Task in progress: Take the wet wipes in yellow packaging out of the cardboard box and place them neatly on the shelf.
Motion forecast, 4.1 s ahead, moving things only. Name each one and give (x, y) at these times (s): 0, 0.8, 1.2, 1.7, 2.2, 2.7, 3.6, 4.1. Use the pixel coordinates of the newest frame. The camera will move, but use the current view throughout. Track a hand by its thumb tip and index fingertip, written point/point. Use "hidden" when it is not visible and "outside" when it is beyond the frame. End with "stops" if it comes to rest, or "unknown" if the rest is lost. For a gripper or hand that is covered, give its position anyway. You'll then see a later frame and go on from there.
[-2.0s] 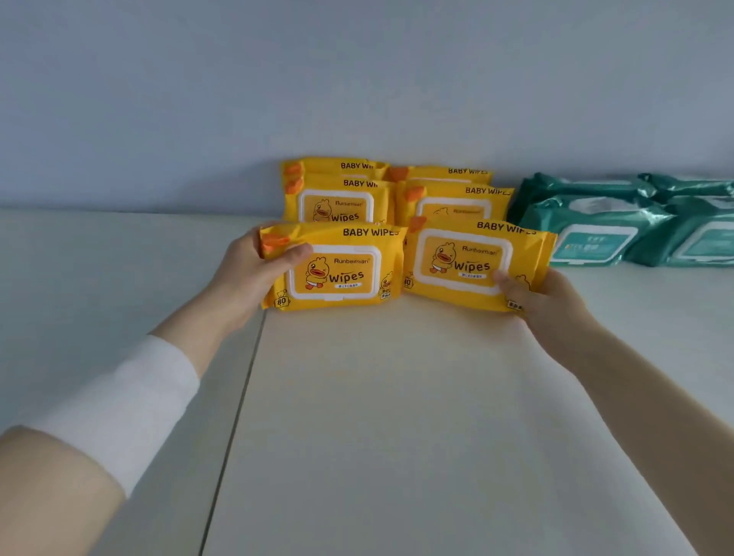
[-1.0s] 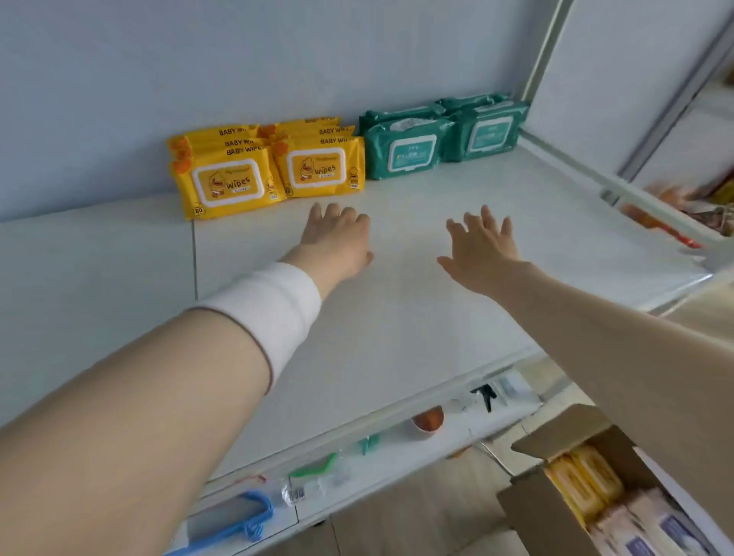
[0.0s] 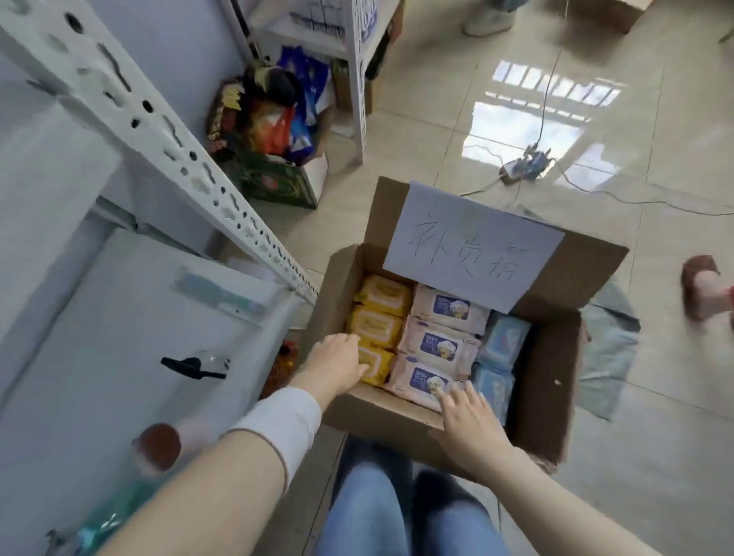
yellow wet wipes pack: (375, 327) (380, 332) (380, 331) (367, 299) (139, 548) hidden hidden hidden
yellow wet wipes pack: (372, 363) (360, 364) (362, 362) (428, 364) (428, 494) hidden outside outside
left hand: (370, 360)/(358, 334) (377, 316)/(357, 302) (383, 318)/(368, 315) (358, 284)/(345, 276) outside unknown
right hand: (424, 420)/(435, 377) (378, 382)/(380, 369) (367, 367)/(374, 350) (438, 357)/(439, 357) (479, 509)/(435, 438) unknown

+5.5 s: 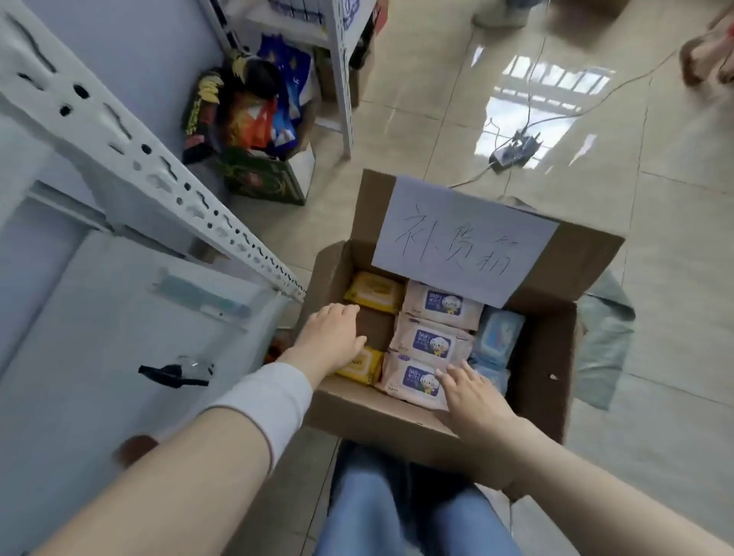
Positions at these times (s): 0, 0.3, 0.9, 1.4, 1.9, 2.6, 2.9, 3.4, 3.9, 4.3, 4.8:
yellow wet wipes pack: (375, 291) (375, 291) (376, 284) (362, 284) (363, 286) (231, 388) hidden hidden hidden hidden hidden
yellow wet wipes pack: (360, 365) (360, 365) (348, 360) (338, 363) (337, 358) (404, 378) outside hidden hidden hidden hidden
left hand: (365, 331)/(355, 298) (367, 315)/(351, 298) (349, 283)/(345, 275) (350, 284)/(335, 284) (364, 285)/(352, 280) (194, 343)/(187, 343) unknown
right hand: (428, 403)/(434, 360) (372, 379)/(379, 349) (367, 353)/(363, 338) (357, 364)/(360, 348) (331, 370)/(345, 353) (423, 377)/(417, 362) outside unknown

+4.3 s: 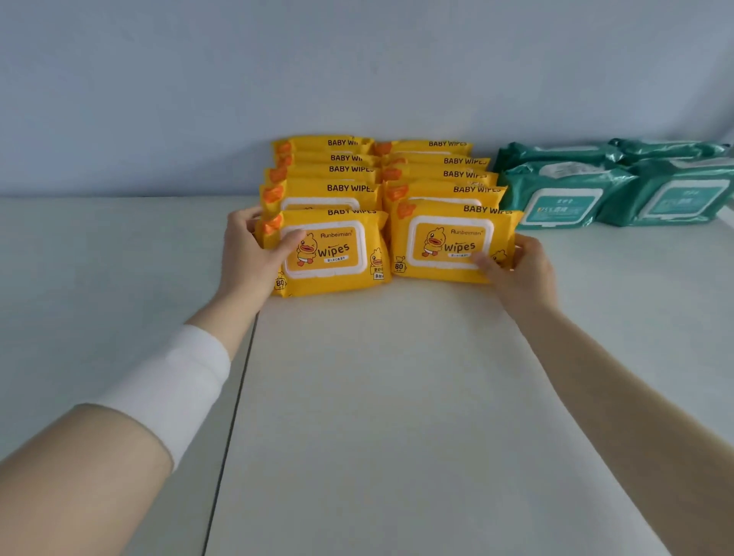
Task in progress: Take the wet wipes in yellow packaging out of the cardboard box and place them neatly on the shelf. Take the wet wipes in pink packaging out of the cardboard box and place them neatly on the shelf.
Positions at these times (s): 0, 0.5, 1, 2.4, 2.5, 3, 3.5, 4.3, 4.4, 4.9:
pink wet wipes pack: outside outside outside outside outside outside hidden outside outside (35, 180)
pink wet wipes pack: outside outside outside outside outside outside outside (186, 325) (183, 266) (211, 188)
left hand: (303, 229)/(265, 210) (557, 384)/(560, 317) outside outside outside outside outside outside outside (36, 180)/(34, 169)
right hand: (471, 249)/(506, 233) (674, 445)/(725, 382) outside outside outside outside outside (144, 345)/(206, 303) (178, 279)/(188, 248) (206, 187)/(229, 175)

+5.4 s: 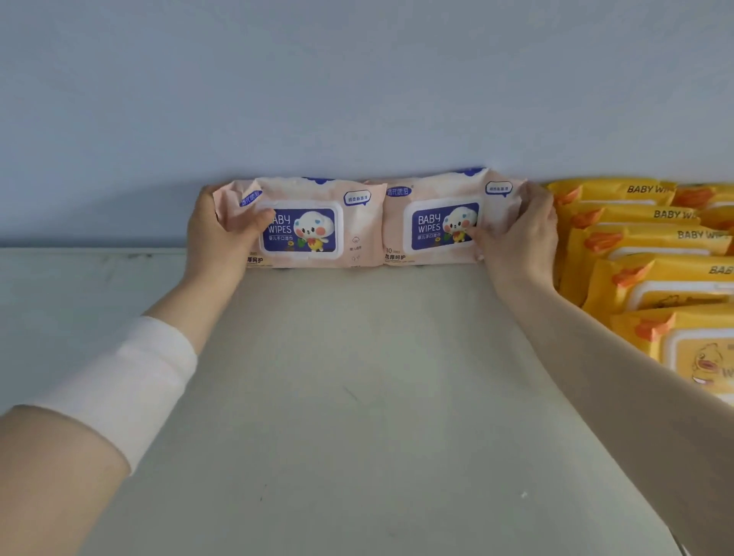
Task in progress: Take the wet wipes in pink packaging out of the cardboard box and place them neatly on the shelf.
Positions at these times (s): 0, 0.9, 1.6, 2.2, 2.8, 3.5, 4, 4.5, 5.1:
pink wet wipes pack: (299, 224) (299, 205) stops
pink wet wipes pack: (451, 219) hidden hidden hidden hidden hidden (449, 198) stops
pink wet wipes pack: outside outside outside outside outside outside hidden hidden (297, 411)
pink wet wipes pack: outside outside outside outside outside outside hidden hidden (611, 413)
left hand: (266, 207)/(238, 187) outside outside outside outside outside unknown

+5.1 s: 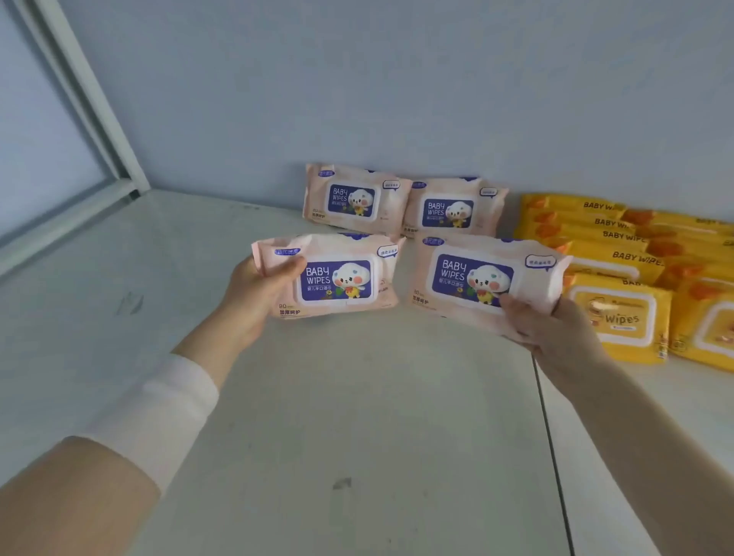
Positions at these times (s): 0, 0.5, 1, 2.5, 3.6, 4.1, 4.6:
pink wet wipes pack: (330, 275) (358, 220) (355, 208) stops
pink wet wipes pack: (482, 282) (457, 225) (453, 217) stops
left hand: (302, 261)/(300, 245) (337, 198)/(337, 189) (428, 224)/(437, 182) outside outside outside outside
right hand: (495, 287)/(500, 273) (467, 229)/(499, 218) (520, 248)/(533, 202) outside outside outside unknown

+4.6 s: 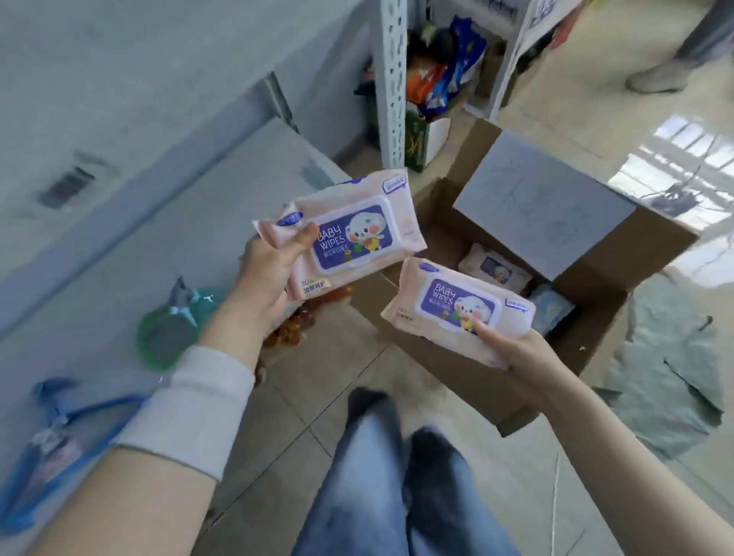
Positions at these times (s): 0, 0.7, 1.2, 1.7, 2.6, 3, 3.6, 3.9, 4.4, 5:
pink wet wipes pack: (344, 236) outside outside outside hidden hidden hidden hidden hidden hidden
pink wet wipes pack: (459, 310) outside outside outside hidden hidden hidden hidden hidden hidden
pink wet wipes pack: (495, 271) (495, 271) (495, 271) (495, 271) (495, 271) (495, 271) (495, 271) (493, 271) (496, 273) (461, 238)
pink wet wipes pack: (455, 314) (455, 314) (455, 314) (455, 314) (455, 314) (455, 314) (455, 314) (450, 320) (445, 320) (472, 306)
left hand: (316, 226)/(316, 221) outside outside outside outside (451, 188)/(456, 152) (461, 287)/(453, 272) (489, 260)/(472, 259) (493, 267)/(490, 263) (452, 234)/(444, 232)
right hand: (470, 317)/(470, 320) outside outside outside (157, 105)/(162, 11) (539, 227)/(564, 185) (482, 337)/(503, 320) (458, 347)/(478, 339) (460, 321)/(473, 321) (488, 309)/(479, 310)

